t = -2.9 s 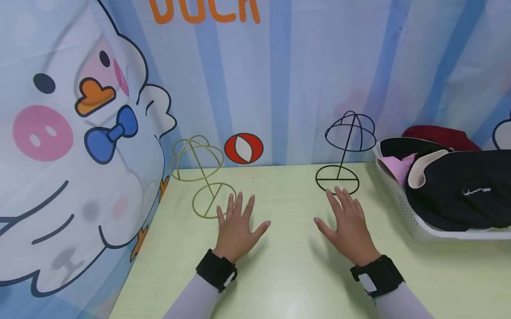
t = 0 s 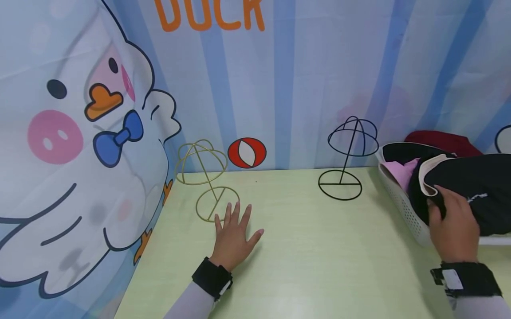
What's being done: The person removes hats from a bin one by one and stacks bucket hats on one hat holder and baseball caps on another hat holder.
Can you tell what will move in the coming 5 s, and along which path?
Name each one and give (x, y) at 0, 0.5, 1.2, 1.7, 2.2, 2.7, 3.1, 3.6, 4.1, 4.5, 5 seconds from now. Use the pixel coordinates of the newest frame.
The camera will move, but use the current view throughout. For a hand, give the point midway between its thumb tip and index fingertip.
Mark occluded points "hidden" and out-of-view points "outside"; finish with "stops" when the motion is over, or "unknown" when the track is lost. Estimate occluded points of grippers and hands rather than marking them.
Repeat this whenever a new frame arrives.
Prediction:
black bucket hat with cream lining: (475, 190) (471, 186) (468, 180) (458, 177) (424, 184) (401, 190) (365, 213) (328, 231) (314, 239) (308, 243) (308, 241)
right hand: (421, 191) (427, 188) (435, 186) (439, 184) (442, 184) (434, 187) (398, 197) (361, 213) (342, 218) (338, 223) (336, 221)

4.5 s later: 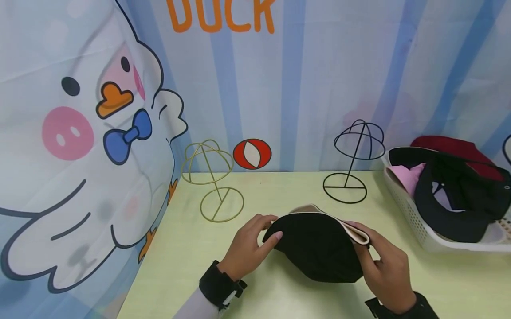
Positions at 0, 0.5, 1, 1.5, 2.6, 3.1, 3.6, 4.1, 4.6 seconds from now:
black bucket hat with cream lining: (316, 245) (316, 244) (316, 247) (312, 259) (297, 253) (288, 248) (278, 242) (259, 222) (239, 201)
left hand: (277, 221) (274, 222) (272, 217) (270, 213) (251, 200) (239, 200) (225, 198) (207, 190) (191, 176)
right hand: (346, 225) (344, 224) (348, 217) (354, 225) (337, 238) (334, 242) (323, 231) (305, 213) (287, 194)

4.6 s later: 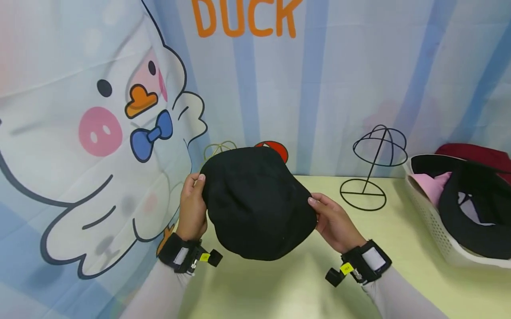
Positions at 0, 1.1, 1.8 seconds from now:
black bucket hat with cream lining: (255, 202) (240, 164) (225, 142)
left hand: (209, 175) (194, 144) (180, 124)
right hand: (303, 197) (287, 155) (274, 132)

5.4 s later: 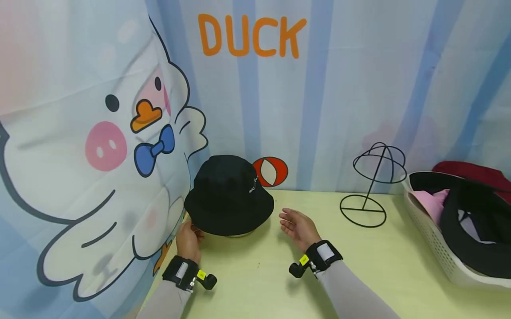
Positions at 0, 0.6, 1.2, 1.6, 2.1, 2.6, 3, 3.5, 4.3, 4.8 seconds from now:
black baseball cap with white R: (481, 225) (481, 225) (481, 225) (481, 225) (481, 225) (481, 225) (481, 225) (481, 225) (502, 220) (503, 217)
left hand: (199, 216) (225, 228) (257, 238) (268, 234) (278, 228) (283, 228) (289, 230) (292, 234) (296, 239) (299, 239)
right hand: (282, 206) (287, 210) (289, 221) (305, 224) (332, 221) (369, 216) (404, 213) (432, 218) (444, 220) (459, 218)

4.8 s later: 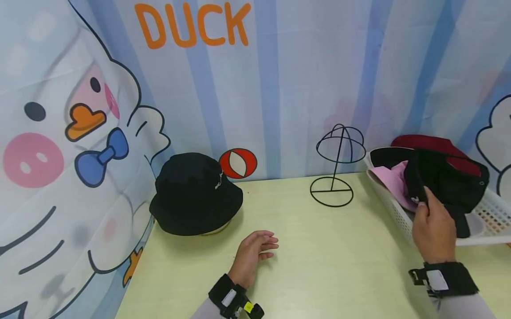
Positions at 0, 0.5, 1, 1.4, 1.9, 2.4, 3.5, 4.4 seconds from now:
black baseball cap with white R: (443, 187) (433, 178) (433, 178) (435, 180) (434, 175) (402, 184) (320, 210) (311, 210)
left hand: (269, 228) (272, 228) (273, 228) (276, 227) (281, 226) (292, 227) (313, 246) (305, 241)
right hand: (412, 191) (427, 191) (441, 196) (450, 196) (456, 196) (440, 204) (359, 214) (348, 218)

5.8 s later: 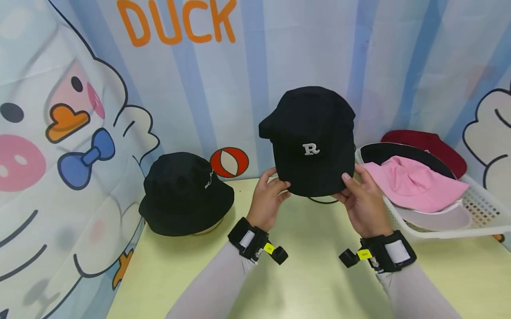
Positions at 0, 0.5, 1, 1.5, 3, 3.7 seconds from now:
black baseball cap with white R: (311, 141) (325, 125) (334, 117) (337, 120) (329, 153) (322, 160)
left hand: (282, 173) (289, 157) (300, 148) (302, 146) (297, 172) (292, 182)
right hand: (337, 168) (344, 155) (352, 148) (350, 149) (340, 180) (332, 188)

